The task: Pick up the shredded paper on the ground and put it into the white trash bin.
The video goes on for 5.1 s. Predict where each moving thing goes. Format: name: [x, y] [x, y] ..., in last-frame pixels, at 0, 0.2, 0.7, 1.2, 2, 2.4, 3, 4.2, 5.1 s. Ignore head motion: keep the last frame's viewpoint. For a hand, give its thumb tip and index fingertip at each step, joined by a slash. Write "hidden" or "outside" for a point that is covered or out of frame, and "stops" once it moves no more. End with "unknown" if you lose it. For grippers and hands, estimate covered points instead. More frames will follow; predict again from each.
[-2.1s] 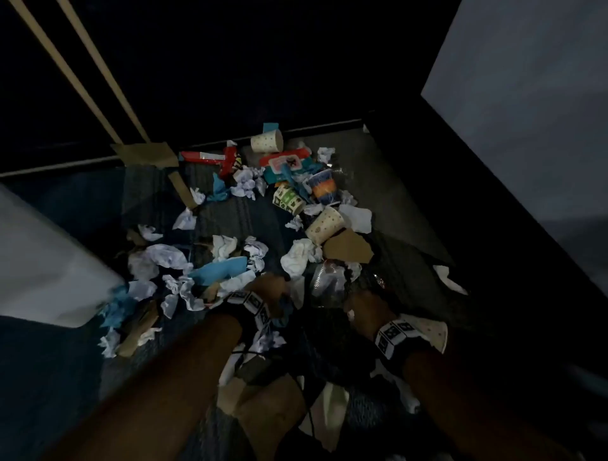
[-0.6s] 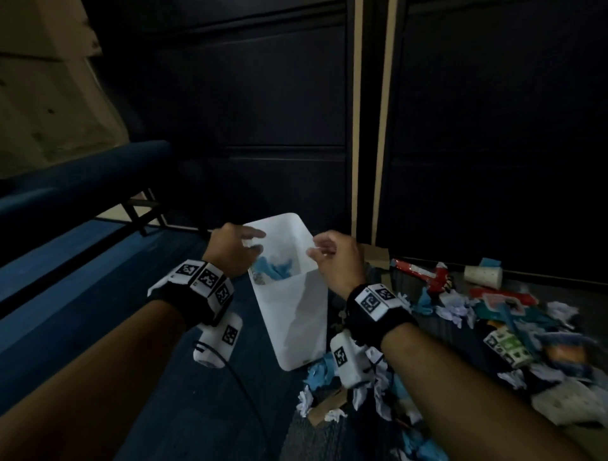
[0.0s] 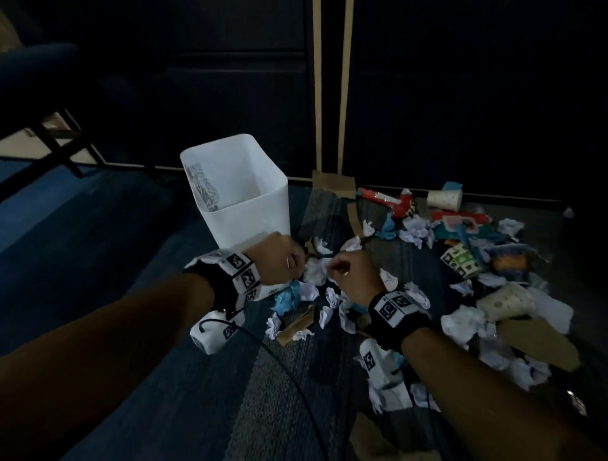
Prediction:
crumpled blue paper: [287, 298] [287, 298] [301, 294] [303, 157] hidden hidden hidden hidden hidden
small crumpled white paper: [325, 317] [325, 317] [326, 311] [334, 187] hidden hidden hidden hidden hidden
small crumpled white paper: [273, 326] [273, 326] [273, 326] [273, 326] [273, 326] [273, 326] [278, 332] [227, 173] hidden
brown cardboard strip: [295, 325] [295, 325] [295, 325] [295, 325] [295, 325] [295, 325] [296, 334] [267, 148] hidden
left hand: [296, 268]/[304, 272] [286, 300]/[295, 280] [286, 320]/[297, 310] [309, 199]/[310, 184] [227, 192]/[228, 196] [290, 265]/[267, 271] [273, 338]/[286, 321] [238, 186]/[229, 155] [299, 270]/[300, 277]
right hand: [332, 272]/[328, 274] [324, 302]/[321, 303] [326, 311]/[329, 315] [343, 202]/[335, 191] [270, 191]/[266, 174] [301, 258]/[297, 257] [319, 321]/[315, 325] [283, 171]/[282, 173] [320, 295]/[317, 300]

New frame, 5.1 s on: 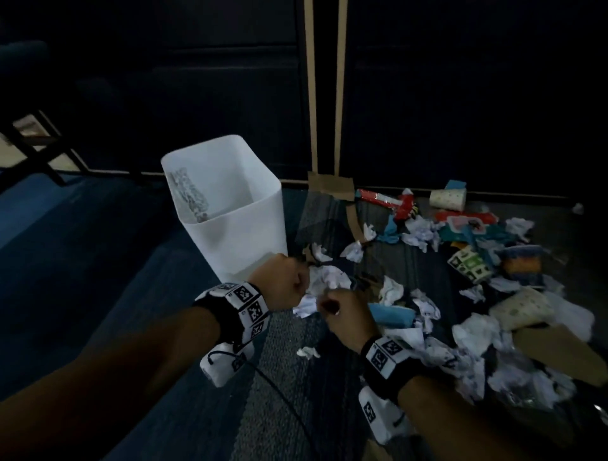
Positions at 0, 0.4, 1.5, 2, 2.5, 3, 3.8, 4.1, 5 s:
small white paper scrap: [308, 353] [306, 350] [300, 197] hidden hidden hidden hidden hidden hidden
crumpled white paper: [306, 305] [309, 315] [281, 176] hidden hidden hidden hidden hidden hidden
off-white tissue wad: [316, 279] [316, 279] [316, 279] [316, 279] [318, 278] [319, 277] [289, 133] hidden hidden
large crumpled white paper: [334, 278] [334, 278] [334, 278] [334, 278] [334, 278] [334, 278] [347, 162] [280, 139] hidden
left hand: [298, 283]/[299, 291] [309, 318]/[315, 322] [275, 177]/[279, 174] [225, 193]/[230, 187] [315, 283]/[318, 280] [316, 300]/[314, 285] [304, 207]/[302, 165] [253, 220]/[236, 216] [268, 232]/[240, 207]
right hand: [321, 309]/[318, 315] [301, 356]/[300, 339] [300, 201]/[302, 197] [270, 179]/[266, 180] [347, 274]/[348, 281] [338, 280]/[341, 277] [345, 183]/[356, 181] [280, 167]/[291, 156] [339, 297]/[340, 293]

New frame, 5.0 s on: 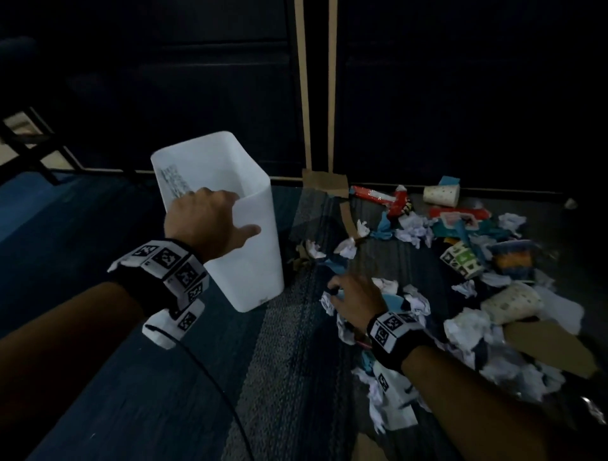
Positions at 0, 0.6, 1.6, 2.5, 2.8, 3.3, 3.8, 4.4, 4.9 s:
small crumpled white paper: [328, 303] [313, 273] hidden hidden hidden hidden hidden hidden hidden
small crumpled white paper: [314, 250] [314, 250] [314, 250] [314, 250] [314, 250] [314, 250] [314, 250] [293, 204] [270, 157]
crumpled brown scrap: [300, 256] [300, 256] [300, 256] [296, 235] [273, 162] [226, 168] hidden hidden hidden
right hand: [331, 293]/[332, 288] [314, 275]/[308, 269] [308, 229]/[303, 229] [306, 258]/[295, 230] [293, 196]/[278, 150] [247, 185]/[214, 139] [298, 202]/[284, 187] [293, 265]/[297, 254] [270, 166]/[268, 156]

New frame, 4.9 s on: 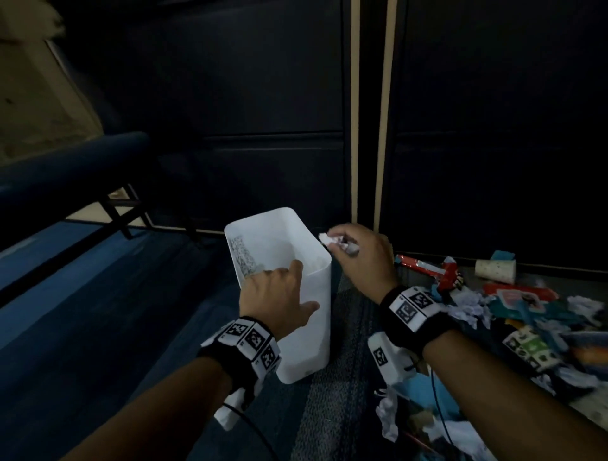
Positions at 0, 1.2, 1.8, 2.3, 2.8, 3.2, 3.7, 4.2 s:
small blue paper strip: hidden [381, 342] [340, 238] hidden hidden hidden hidden hidden
crumpled white paper: [395, 321] [395, 321] hidden hidden hidden [397, 316] [386, 301] [318, 219]
right hand: [332, 245]/[330, 236] [377, 362]/[389, 369] [342, 269]/[348, 241] [301, 258]/[299, 240] [367, 317]/[370, 310] [377, 340]/[386, 321] [378, 319]/[380, 302] [321, 245]/[309, 230]

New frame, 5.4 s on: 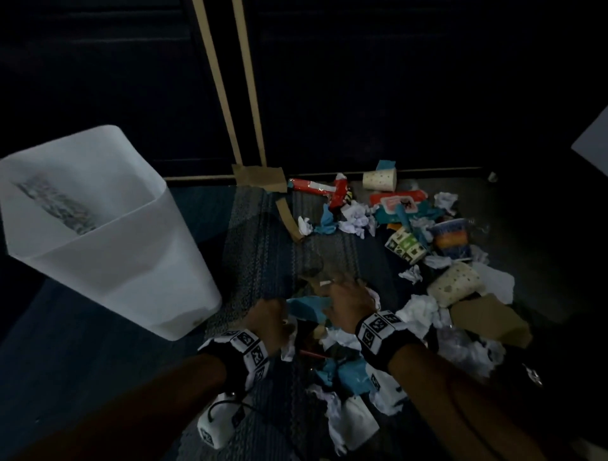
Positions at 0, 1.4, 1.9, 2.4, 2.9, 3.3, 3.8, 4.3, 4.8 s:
flat blue paper piece: [309, 308] [148, 126] hidden hidden hidden hidden hidden hidden hidden
twisted white paper: [289, 342] [46, 126] hidden hidden hidden hidden hidden hidden hidden
crumpled white tissue with cardboard strip: hidden hidden hidden [333, 295] [333, 295] [325, 292] [302, 270] [110, 148] hidden
left hand: [290, 321]/[283, 312] [103, 180]/[78, 143] [111, 215]/[99, 177] [286, 318]/[289, 303] [309, 329]/[297, 325] [284, 318]/[291, 303] [268, 282]/[273, 282] [66, 200]/[46, 165] [88, 221]/[64, 187]
right hand: [323, 305]/[317, 286] [214, 176]/[184, 133] [203, 228]/[166, 192] [348, 299]/[334, 291] [345, 326]/[335, 316] [319, 321]/[316, 287] [311, 270]/[309, 270] [114, 175]/[122, 163] [114, 209]/[108, 169]

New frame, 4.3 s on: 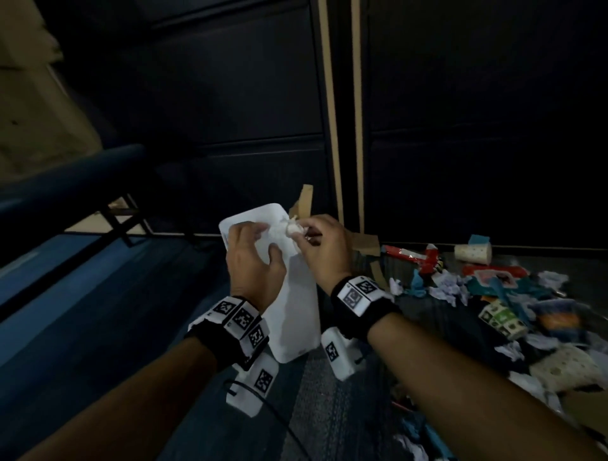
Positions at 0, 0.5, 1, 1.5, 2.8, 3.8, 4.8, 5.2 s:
brown cardboard piece: hidden hidden [418, 365] [423, 364] [398, 299] hidden hidden hidden
crumpled white paper: hidden hidden hidden [450, 356] [441, 324] hidden hidden hidden
folded white paper: [434, 396] [434, 396] [434, 396] [434, 396] [434, 396] [434, 396] [441, 396] [441, 321]
small crumpled white paper: hidden hidden hidden hidden hidden hidden [474, 389] [465, 336]
left hand: [273, 246]/[267, 227] [271, 259]/[261, 239] [359, 301]/[363, 289] [415, 371]/[427, 344] [392, 305]/[393, 289] [284, 229]/[292, 227] [428, 392]/[418, 381] [441, 317]/[426, 322]
right hand: [292, 234]/[297, 228] [284, 253]/[283, 230] [395, 306]/[387, 303] [446, 367]/[440, 363] [437, 318]/[440, 317] [352, 258]/[346, 255] [478, 392]/[476, 390] [459, 344]/[473, 345]

